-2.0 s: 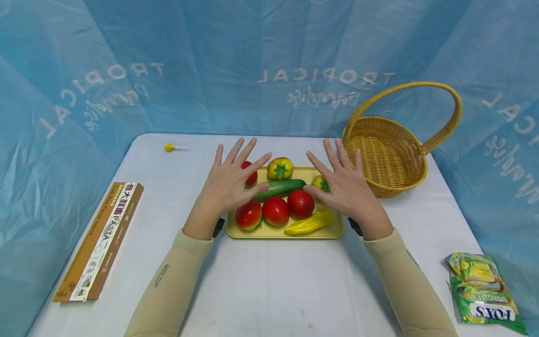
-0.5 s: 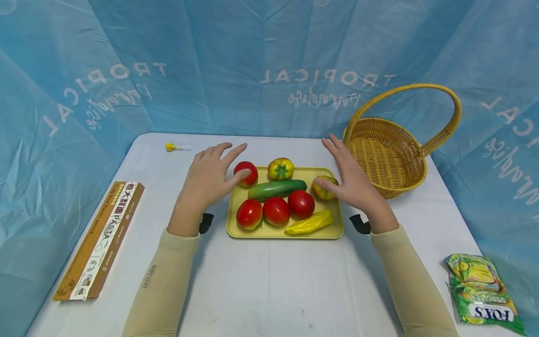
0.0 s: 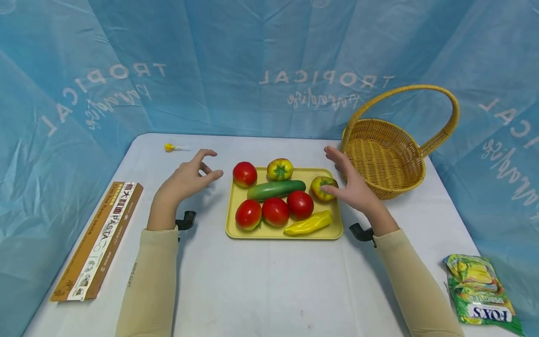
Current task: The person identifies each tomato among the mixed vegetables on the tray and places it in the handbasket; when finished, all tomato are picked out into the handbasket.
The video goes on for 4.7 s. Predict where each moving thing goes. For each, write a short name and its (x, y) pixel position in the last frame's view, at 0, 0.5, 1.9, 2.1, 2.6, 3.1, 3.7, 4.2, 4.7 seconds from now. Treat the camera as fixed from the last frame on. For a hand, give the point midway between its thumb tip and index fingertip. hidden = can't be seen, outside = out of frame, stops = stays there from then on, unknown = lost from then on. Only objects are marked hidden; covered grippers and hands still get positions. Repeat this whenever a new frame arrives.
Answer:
red and yellow tomato: (323, 188) (323, 188) (325, 188) (324, 189) (324, 188) (323, 187) (327, 180) (359, 151) (378, 143)
left hand: (216, 165) (223, 191) (228, 196) stops
right hand: (318, 168) (314, 181) (317, 187) (317, 188) (317, 188) (315, 187) (319, 180) (350, 152) (369, 141)

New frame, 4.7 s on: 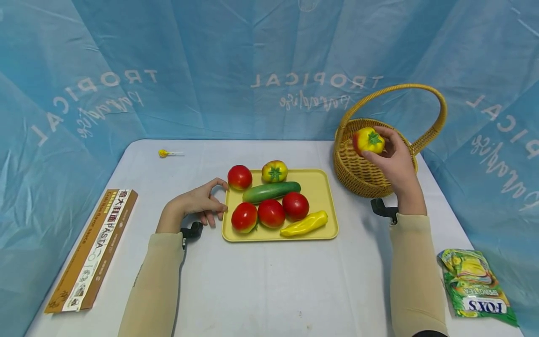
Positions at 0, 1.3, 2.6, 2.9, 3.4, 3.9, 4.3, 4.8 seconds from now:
red and yellow tomato: (368, 142) (367, 152) (363, 164) stops
right hand: (361, 140) (360, 150) (361, 148) (361, 142) (347, 138) (306, 138) (286, 148) (276, 161)

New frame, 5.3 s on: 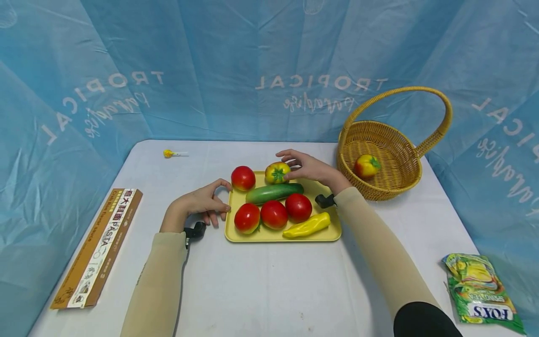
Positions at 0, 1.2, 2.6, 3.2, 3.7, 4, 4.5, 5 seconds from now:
red and yellow tomato: (277, 174) (277, 174) (291, 166) (322, 163) (355, 155) (368, 155) (382, 154) (389, 155)
right hand: (274, 166) (271, 172) (287, 163) (319, 159) (352, 152) (366, 151) (379, 150) (384, 150)

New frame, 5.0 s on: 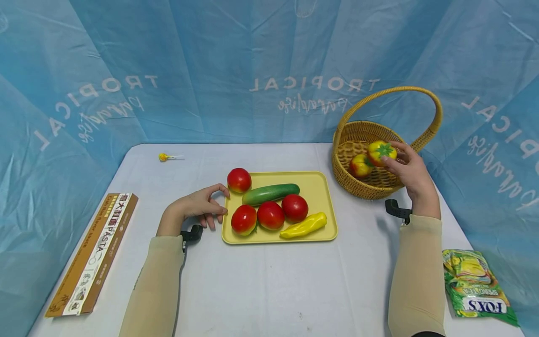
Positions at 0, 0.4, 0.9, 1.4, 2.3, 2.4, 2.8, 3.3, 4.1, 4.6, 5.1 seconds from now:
red and yellow tomato: (382, 154) (382, 157) (380, 179) stops
right hand: (377, 149) (382, 148) (385, 146) (380, 141) (323, 156) (317, 162) (305, 183) (299, 191) (289, 202) stops

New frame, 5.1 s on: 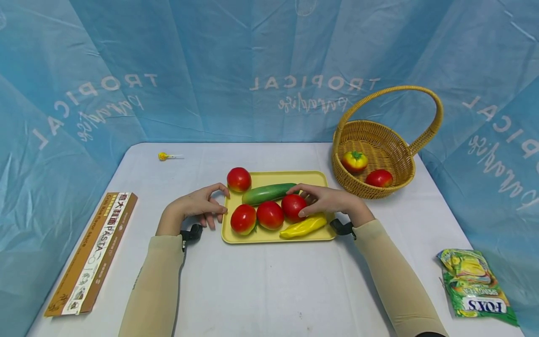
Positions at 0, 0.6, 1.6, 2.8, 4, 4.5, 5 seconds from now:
red and yellow tomato: (294, 207) (299, 200) (308, 184) (325, 175) (369, 162) (358, 172) (358, 172)
right hand: (288, 204) (294, 198) (301, 180) (317, 170) (367, 159) (374, 154) (355, 152)

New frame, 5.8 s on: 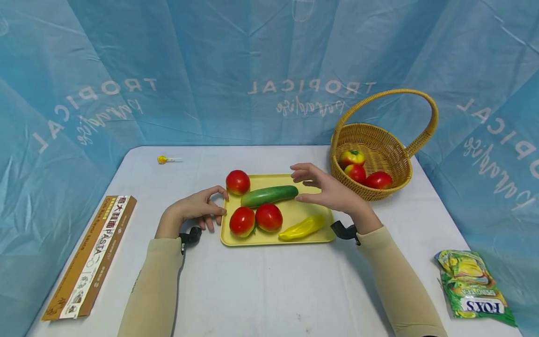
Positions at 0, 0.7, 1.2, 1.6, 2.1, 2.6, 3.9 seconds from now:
red and yellow tomato: (269, 218) (269, 218) (269, 218) (269, 218) (268, 217) (268, 217) (293, 190)
right hand: (288, 183) (271, 207) (265, 214) (261, 215) (259, 217) (259, 217) (285, 187)

